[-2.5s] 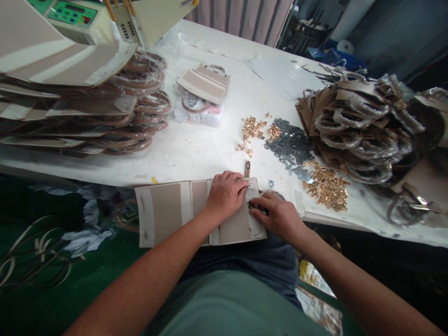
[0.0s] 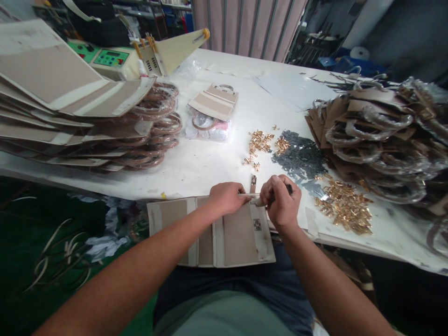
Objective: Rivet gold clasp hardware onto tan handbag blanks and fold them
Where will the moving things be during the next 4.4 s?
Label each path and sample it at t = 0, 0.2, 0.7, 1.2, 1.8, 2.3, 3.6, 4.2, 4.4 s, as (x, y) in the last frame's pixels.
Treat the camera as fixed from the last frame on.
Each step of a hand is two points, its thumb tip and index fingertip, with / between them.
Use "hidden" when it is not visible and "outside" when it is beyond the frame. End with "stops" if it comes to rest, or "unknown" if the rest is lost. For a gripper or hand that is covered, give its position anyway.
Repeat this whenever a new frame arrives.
dark-handled metal hand tool: (274, 194) (282, 191) (265, 190) (258, 191) (261, 195) (266, 194) (282, 213) (280, 216) (279, 219)
left hand: (250, 198)/(243, 197) (250, 197)/(243, 198) (250, 196)/(243, 199) (245, 197)/(244, 198) (245, 197)/(245, 197) (245, 196)/(244, 192) (251, 265)/(261, 230) stops
right hand: (274, 176)/(275, 195) (276, 176)/(277, 195) (261, 176)/(266, 193) (252, 181)/(258, 197) (259, 181)/(264, 197) (259, 182)/(262, 196) (295, 187)/(295, 201) (296, 195)/(294, 209) (272, 205)/(274, 220)

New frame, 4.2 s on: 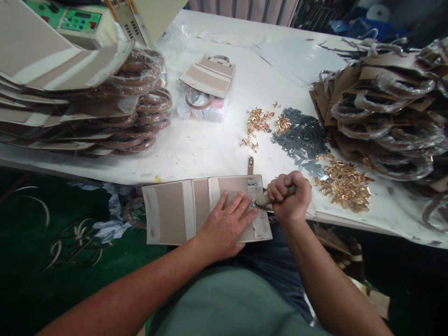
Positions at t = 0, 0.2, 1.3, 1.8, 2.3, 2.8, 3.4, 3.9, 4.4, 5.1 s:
tan handbag blank with handles: (206, 210) (205, 212) (203, 215) (204, 215) (151, 245) hidden (251, 235) (243, 225) (240, 222) (237, 220)
dark-handled metal hand tool: (274, 195) (273, 198) (272, 200) (266, 202) (347, 272) hidden hidden hidden (302, 284) (252, 191)
left hand: (245, 242)/(256, 211) (245, 241)/(256, 211) (243, 245)/(255, 215) (243, 243)/(256, 215) (208, 239)/(222, 209) unknown
right hand: (292, 173)/(289, 188) (266, 184)/(268, 199) (269, 184)/(272, 201) (261, 187)/(265, 202) (352, 254)/(331, 254) unknown

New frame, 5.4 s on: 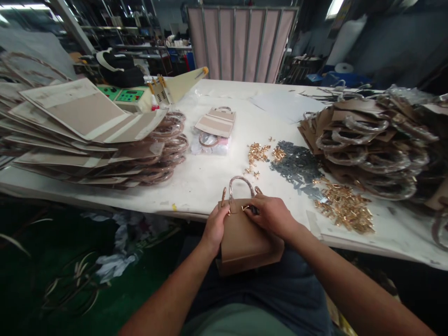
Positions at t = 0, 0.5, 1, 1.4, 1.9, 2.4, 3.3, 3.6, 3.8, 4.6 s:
tan handbag blank with handles: (249, 237) (248, 235) (248, 235) (248, 234) (249, 237) (281, 289) outside (288, 297) (347, 289) (291, 243)
dark-handled metal hand tool: (253, 210) (252, 210) (253, 210) (252, 211) (256, 209) (315, 296) hidden hidden hidden (281, 198)
left hand: (230, 205)/(233, 204) (230, 203)/(232, 205) (231, 203)/(232, 205) (231, 203)/(233, 205) (230, 204)/(232, 204) outside/(287, 245) (238, 257)/(250, 197) (242, 227)/(247, 206) (250, 271)/(268, 247) (244, 229)/(249, 230)
right hand: (249, 210)/(246, 209) (247, 210)/(248, 209) (247, 210)/(243, 207) (248, 210)/(247, 209) (250, 213)/(244, 207) (272, 307)/(279, 229) (370, 262)/(320, 219) (333, 220)/(309, 197) (338, 220)/(305, 189) (263, 191)/(270, 205)

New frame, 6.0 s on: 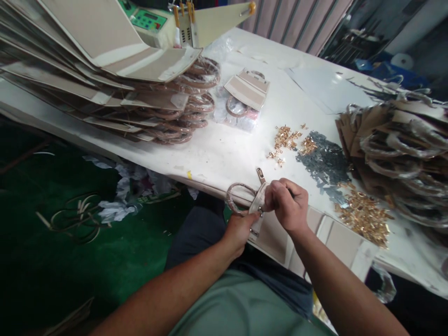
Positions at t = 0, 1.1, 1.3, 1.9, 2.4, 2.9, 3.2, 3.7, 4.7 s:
dark-handled metal hand tool: (279, 197) (277, 202) (278, 197) (275, 201) (273, 204) (279, 200) (335, 182) (333, 178) (283, 188)
left hand: (263, 212)/(263, 214) (262, 213)/(260, 213) (243, 206)/(229, 189) (262, 204)/(269, 185) (262, 203)/(269, 185) (260, 203)/(269, 185) (257, 202)/(267, 185) (259, 198)/(268, 184) (260, 200)/(266, 184)
right hand: (275, 183)/(278, 203) (274, 199)/(272, 197) (276, 196)/(274, 196) (274, 201)/(271, 193) (272, 202)/(269, 190) (278, 197)/(274, 190) (324, 180)/(325, 180) (330, 182)/(327, 182) (275, 194)/(272, 193)

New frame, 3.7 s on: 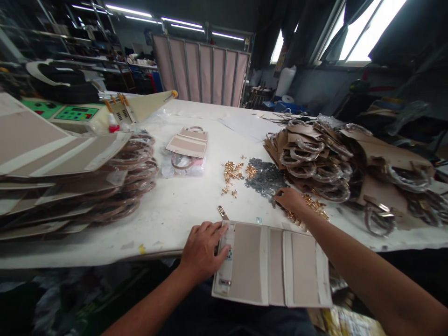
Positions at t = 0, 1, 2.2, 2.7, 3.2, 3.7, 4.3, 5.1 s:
dark-handled metal hand tool: (279, 194) (242, 223) (240, 228) (239, 227) (251, 217) (256, 221) (239, 213) (239, 215)
left hand: (226, 244)/(229, 226) (227, 245)/(228, 226) (228, 233)/(232, 227) (224, 232)/(227, 228) (228, 232)/(227, 234) stops
right hand: (278, 198)/(277, 199) (237, 232)/(235, 232) (234, 233)/(233, 232) (235, 233)/(235, 231) (238, 217)/(240, 216) (264, 200)/(263, 217) (229, 202)/(239, 221) (229, 205)/(238, 221)

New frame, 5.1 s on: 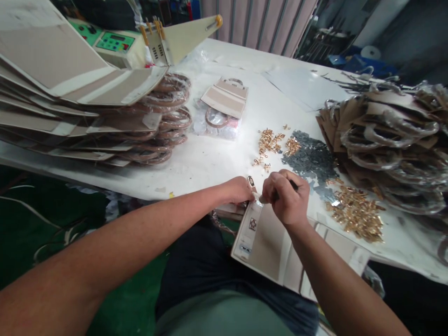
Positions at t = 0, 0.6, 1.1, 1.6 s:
dark-handled metal hand tool: (279, 191) (261, 183) (279, 195) (284, 193)
right hand: (270, 176)/(275, 197) (247, 178)/(256, 194) (269, 182)/(276, 201) (275, 179)/(281, 199)

